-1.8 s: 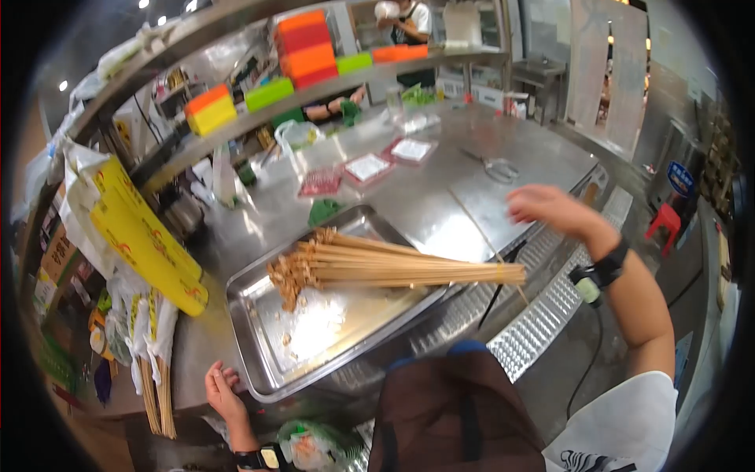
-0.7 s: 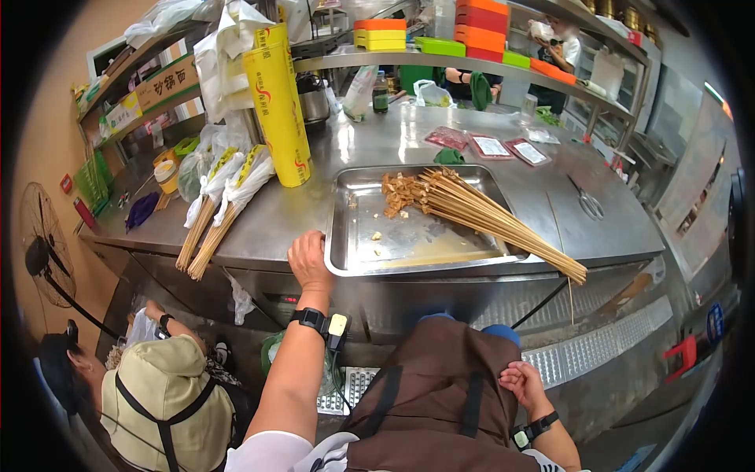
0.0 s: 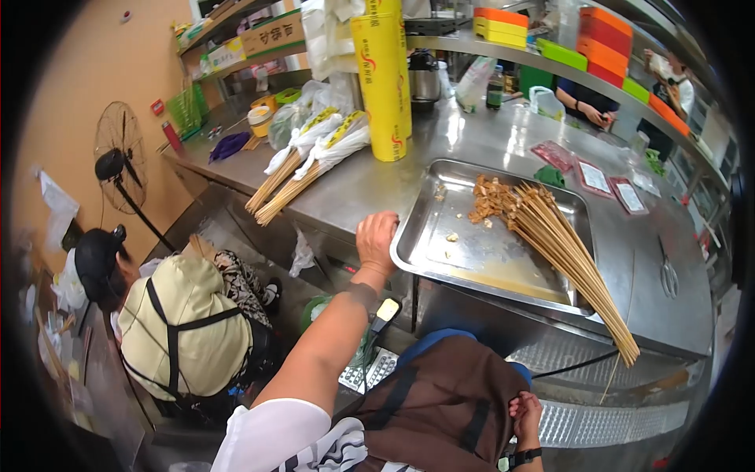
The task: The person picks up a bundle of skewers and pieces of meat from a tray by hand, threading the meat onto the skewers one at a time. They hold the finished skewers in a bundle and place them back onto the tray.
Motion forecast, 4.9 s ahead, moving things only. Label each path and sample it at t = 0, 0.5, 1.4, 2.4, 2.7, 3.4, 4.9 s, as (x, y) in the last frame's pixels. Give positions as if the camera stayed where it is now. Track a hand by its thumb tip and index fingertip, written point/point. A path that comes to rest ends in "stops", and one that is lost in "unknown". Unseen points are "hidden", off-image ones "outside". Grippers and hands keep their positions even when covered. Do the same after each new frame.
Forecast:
left hand: (397, 226)/(396, 222) (399, 226)/(397, 219) (404, 226)/(398, 222) (405, 226)/(398, 221) (399, 225)/(398, 218) (297, 263)/(308, 258) (63, 388)/(66, 387)
right hand: (528, 395)/(523, 394) (502, 375)/(495, 372) (496, 372)/(489, 371) (494, 371)/(486, 370) (468, 355)/(462, 358) (350, 335)/(353, 338) (162, 313)/(168, 324)

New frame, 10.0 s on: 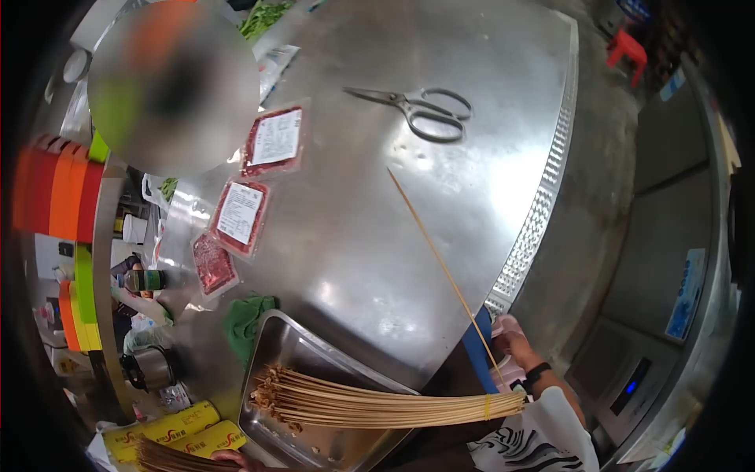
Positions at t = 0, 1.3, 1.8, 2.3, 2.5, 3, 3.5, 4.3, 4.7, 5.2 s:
bundle of bare bamboo skewers: (189, 460) outside outside outside outside outside outside outside outside outside
single bamboo skewer: (446, 271) (585, 451) outside outside outside outside hidden hidden hidden hidden
left hand: (246, 470)/(240, 459) outside outside outside outside outside outside outside outside outside/(381, 471)
right hand: (498, 339)/(493, 343) outside outside outside outside outside outside (466, 456)/(465, 450) outside outside

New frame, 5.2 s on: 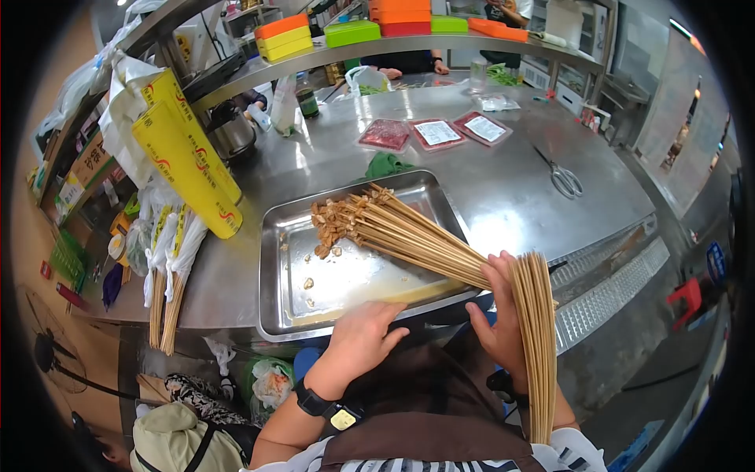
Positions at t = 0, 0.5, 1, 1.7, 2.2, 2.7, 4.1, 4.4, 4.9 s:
bundle of meat-tipped skewers: (434, 244) (438, 254) (491, 199) (516, 219) stops
bundle of bare bamboo skewers: (538, 342) (528, 338) (523, 346) (508, 351) (502, 364) (517, 369) (525, 424) (519, 414) (513, 407)
stainless steel tray: (363, 256) (363, 262) (363, 267) (369, 267) (391, 287) (392, 294) (396, 386) (395, 382) (398, 378)
left hand: (404, 331)/(401, 307) (391, 331)/(392, 316) (383, 344)/(387, 329) (389, 347)/(393, 333) (425, 368)/(425, 355) (311, 340)/(279, 316) (315, 438)/(316, 430) (320, 431)/(319, 422) (317, 416)/(310, 403)
right hand: (479, 306)/(485, 283) (486, 309)/(496, 276) (509, 274)/(528, 248) (515, 270)/(527, 252) (438, 354)/(436, 328) (478, 326)/(497, 299) (496, 406)/(511, 389) (495, 395)/(509, 380) (487, 387)/(498, 372)

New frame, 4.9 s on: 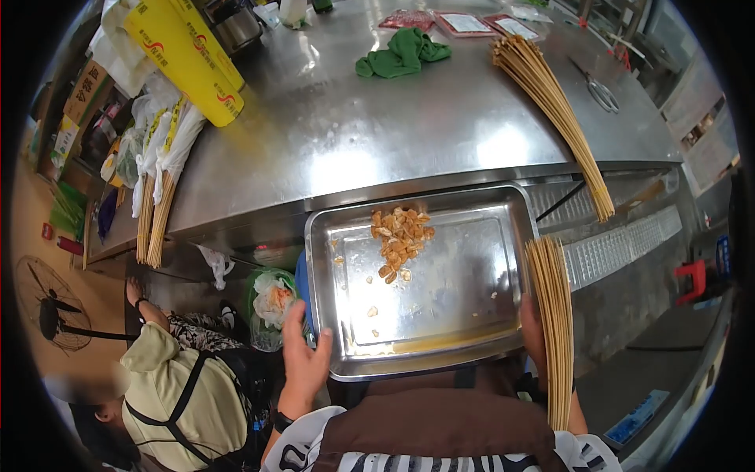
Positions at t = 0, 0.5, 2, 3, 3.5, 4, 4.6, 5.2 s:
bundle of bare bamboo skewers: (554, 328) (529, 325) (537, 293) (528, 297) (516, 305) (520, 311) (506, 300) (518, 301)
single bamboo skewer: hidden hidden (482, 297) (472, 303) (465, 312) (461, 303) stops
small piece of marinated meat: hidden hidden hidden (387, 269) (411, 268) hidden hidden (415, 260)
left hand: (320, 327)/(312, 310) (485, 277)/(494, 249) (454, 264)/(463, 255) (384, 267)/(384, 264) (408, 269)/(411, 256) (402, 269)/(406, 264) (399, 258)/(398, 252) (408, 260)/(412, 251)
right hand: (526, 299)/(540, 281) (437, 354)/(436, 341) (477, 287)/(469, 278) (465, 304)/(454, 279) (454, 312)/(439, 292) (455, 314)/(445, 288) stops

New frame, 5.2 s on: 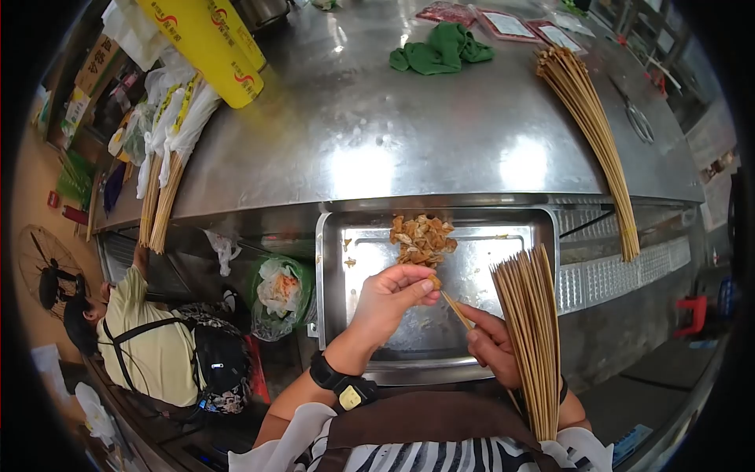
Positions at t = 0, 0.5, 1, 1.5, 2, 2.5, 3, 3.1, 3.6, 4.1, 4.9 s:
bundle of bare bamboo skewers: (533, 340) (531, 337) (533, 335) (536, 336) (533, 336) (533, 336) (537, 337) (537, 336) (537, 335) (536, 332) (553, 333)
single bamboo skewer: (479, 335) (478, 336) (482, 336) (483, 335) (480, 336) (481, 336) (484, 336) (484, 335) (497, 327) (501, 335) (507, 348)
small piece of marinated meat: (434, 282) (439, 287) (447, 293) (447, 287) (452, 291) (460, 297) (470, 306) (471, 307) (484, 299) (488, 297) (496, 295)
left hand: (427, 282)/(432, 272) (432, 286)/(439, 276) (442, 293)/(448, 285) (440, 284)/(447, 277) (443, 284)/(454, 284) (451, 292)/(465, 293) (461, 307)/(471, 306) (461, 306)/(471, 305) (466, 290)/(466, 271) (486, 286)/(488, 277) (473, 295)/(475, 284)
right hand: (471, 339)/(459, 312) (469, 337)/(458, 310) (472, 333)/(460, 306) (476, 332)/(459, 306) (473, 331)/(461, 305) (477, 330)/(479, 317) (478, 331)/(485, 323) (477, 333)/(482, 321) (467, 349)/(456, 344) (470, 335)/(468, 321) (492, 324)/(480, 318)

